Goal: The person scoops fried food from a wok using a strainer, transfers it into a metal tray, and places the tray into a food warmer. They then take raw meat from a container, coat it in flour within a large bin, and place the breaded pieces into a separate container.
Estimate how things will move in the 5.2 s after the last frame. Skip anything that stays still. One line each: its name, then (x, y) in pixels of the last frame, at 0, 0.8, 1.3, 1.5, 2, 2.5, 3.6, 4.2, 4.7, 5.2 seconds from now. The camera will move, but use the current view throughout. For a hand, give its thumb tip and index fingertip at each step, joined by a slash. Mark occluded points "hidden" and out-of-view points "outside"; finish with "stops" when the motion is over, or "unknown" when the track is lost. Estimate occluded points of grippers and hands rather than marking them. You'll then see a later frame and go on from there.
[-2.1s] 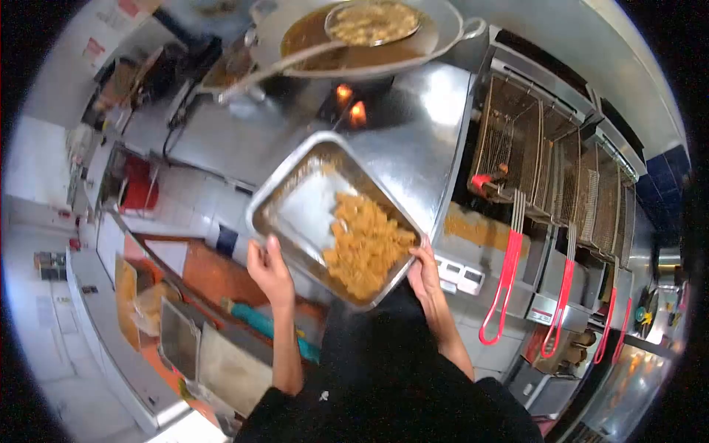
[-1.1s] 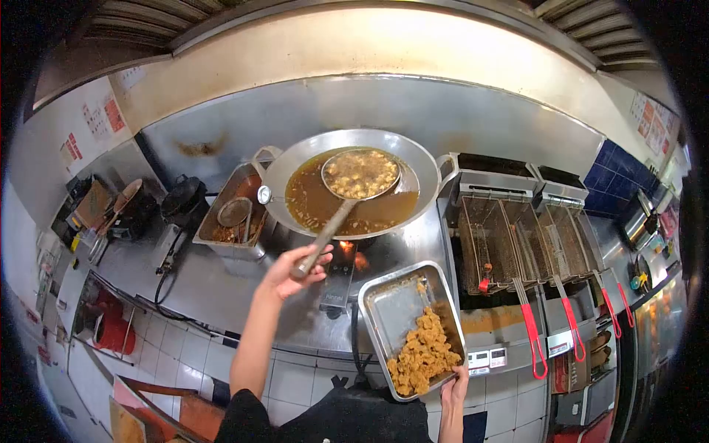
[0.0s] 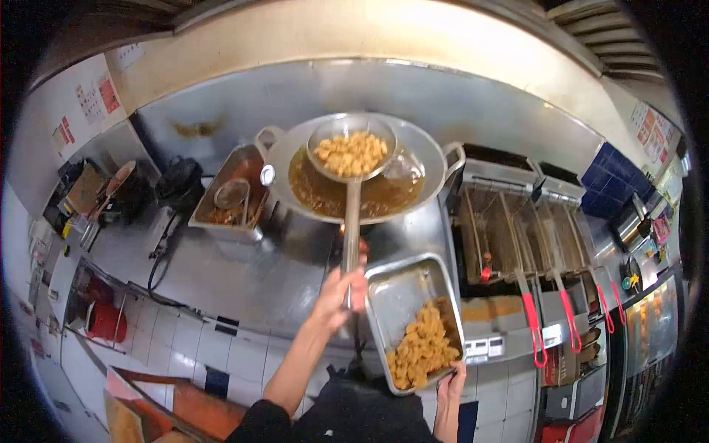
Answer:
left hand: (361, 270)/(365, 263) (356, 275)/(360, 265) (356, 277)/(358, 268) (355, 278)/(356, 269) (356, 286)/(358, 277) (359, 286)/(361, 276) (350, 286)/(354, 274) (350, 288)/(352, 277) (348, 286)/(353, 276) (359, 298)/(361, 287)

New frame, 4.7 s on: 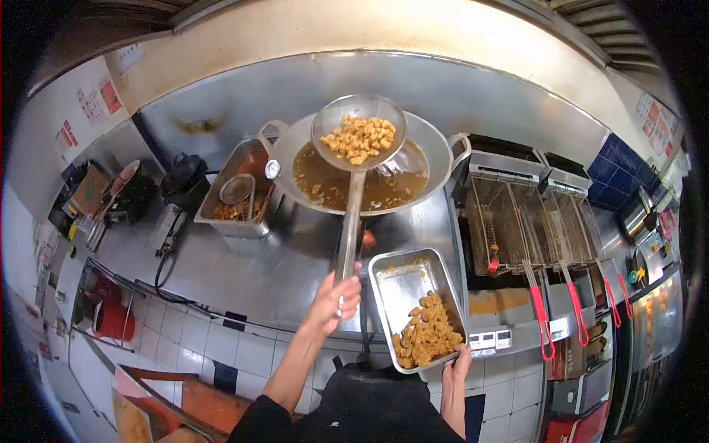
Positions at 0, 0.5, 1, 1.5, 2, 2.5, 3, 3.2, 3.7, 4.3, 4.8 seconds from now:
rectangular steel tray of fried chicken: (419, 310) (417, 310) (419, 316) (422, 317) (420, 313) (425, 308) (455, 236) (442, 186) (412, 153) (400, 155) (399, 156)
large long-handled mesh strainer: (358, 168) (361, 171) (369, 170) (363, 171) (359, 169) (354, 176) (360, 146) (359, 130) (360, 136) (340, 120) (331, 111)
batch of fried chicken pieces: (359, 138) (363, 141) (369, 139) (369, 140) (364, 136) (359, 142) (374, 104) (376, 86) (380, 110) (392, 144) (389, 150)
left hand: (355, 279)/(360, 268) (367, 291)/(369, 279) (367, 290)/(370, 277) (357, 290)/(359, 279) (351, 287)/(355, 275) (346, 300)/(349, 286) (327, 314)/(331, 295) (320, 308)/(324, 287) (321, 303)/(317, 285) (308, 306)/(299, 284) (311, 299)/(306, 279)
right hand: (455, 352)/(460, 344) (459, 345)/(464, 335) (460, 350)/(467, 342) (462, 353)/(468, 342) (461, 352)/(467, 344) (465, 349)/(470, 343) (506, 287)/(510, 280) (493, 228)/(497, 224) (445, 169)/(448, 179) (440, 182)/(443, 187) (441, 191)/(445, 187)

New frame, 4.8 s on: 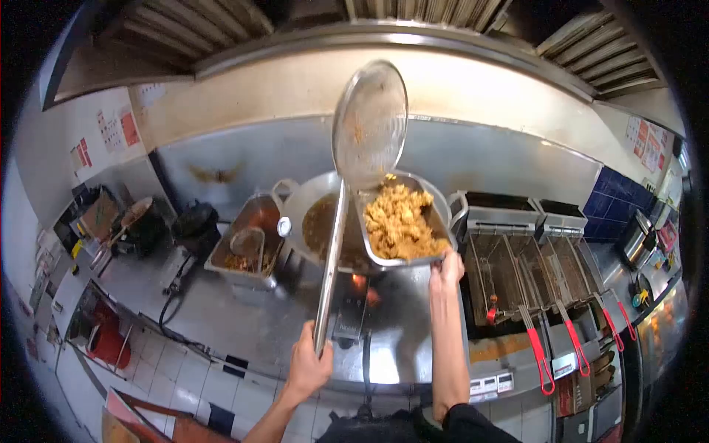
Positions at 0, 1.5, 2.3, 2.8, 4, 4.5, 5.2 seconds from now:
rectangular steel tray of fried chicken: (405, 218) (465, 297) (504, 324) (511, 321) (558, 308) (578, 305) (607, 298)
large long-handled mesh strainer: (350, 179) (196, 182) stops
batch of fried chicken pieces: (397, 213) (462, 269) (503, 294) (497, 288) (553, 278) (573, 281) hidden
left hand: (327, 344)/(323, 326) (332, 274)/(333, 272) (393, 307)/(391, 309) (444, 294)/(444, 297) (524, 284)/(524, 287) (556, 304)/(557, 308) (540, 270)/(543, 266)
right hand: (443, 248)/(446, 245) (481, 334)/(489, 330) (459, 340)/(457, 341) (451, 332)/(452, 337) (601, 289)/(608, 296) (590, 302)/(596, 302) (603, 308)/(608, 316)

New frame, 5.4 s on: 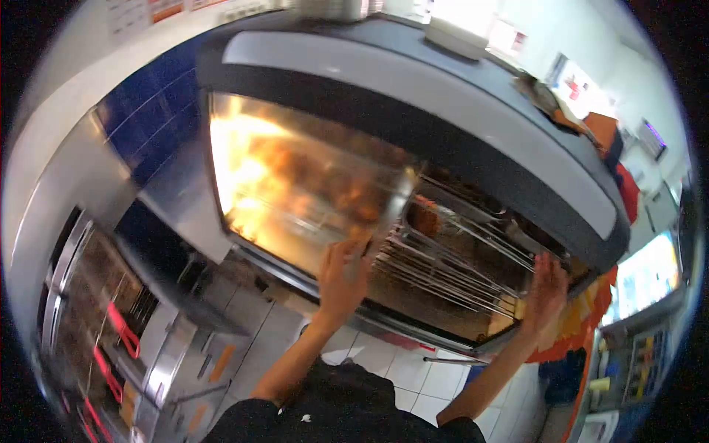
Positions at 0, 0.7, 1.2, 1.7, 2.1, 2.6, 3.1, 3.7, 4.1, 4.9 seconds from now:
sliding glass warmer door: (312, 188) (428, 236) (457, 271) hidden hidden hidden hidden hidden hidden hidden
left hand: (369, 257)/(363, 244) (457, 330)/(462, 302) (522, 340)/(521, 330) outside unknown
right hand: (560, 271)/(555, 260) (514, 341)/(524, 325) (518, 329)/(514, 313) (296, 385)/(297, 385) outside unknown

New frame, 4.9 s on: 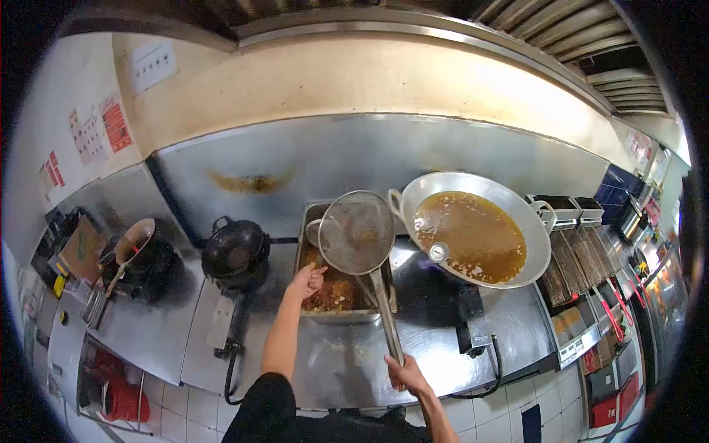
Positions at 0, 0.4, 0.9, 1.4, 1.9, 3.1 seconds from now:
large long-handled mesh strainer: (371, 267) (379, 281) (368, 282) (369, 276) (371, 275) (353, 254)
small wire skimmer: (318, 236) (318, 247) (324, 249) (344, 254) (291, 272) (307, 266)
left hand: (313, 263)/(324, 269) (319, 321)/(330, 334) (329, 323)/(341, 337) (330, 332)/(337, 345) (309, 339)/(323, 351) (314, 354)/(318, 361)
right hand: (386, 358)/(393, 366) (389, 382)/(395, 383) (383, 382)/(392, 383) (381, 386)/(394, 385) (374, 386)/(379, 387) (415, 367)/(404, 373)

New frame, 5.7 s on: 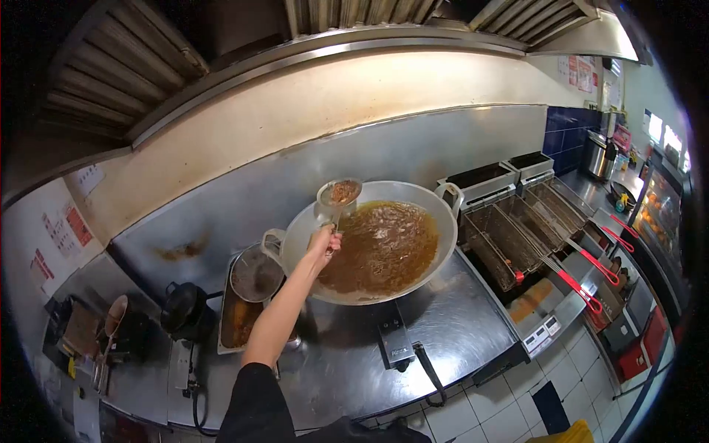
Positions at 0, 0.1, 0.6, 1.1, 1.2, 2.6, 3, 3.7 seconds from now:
small wire skimmer: (339, 196) (336, 192) (308, 223) (204, 290) (208, 313) (317, 226) (360, 253) (395, 230)
left hand: (329, 228)/(332, 226) (323, 232)/(326, 226) (272, 281)/(282, 269) (200, 359)/(202, 349) (203, 381)/(201, 369) (276, 246)/(283, 242) (299, 257)/(311, 260) (374, 255)/(379, 255)
right hand: (447, 441)/outside (449, 437)/(443, 441) (442, 429)/(442, 430) (394, 435)/(391, 437) (386, 439)/(383, 441) (445, 442)/outside (446, 438)/(446, 439) (452, 429)/(448, 433)

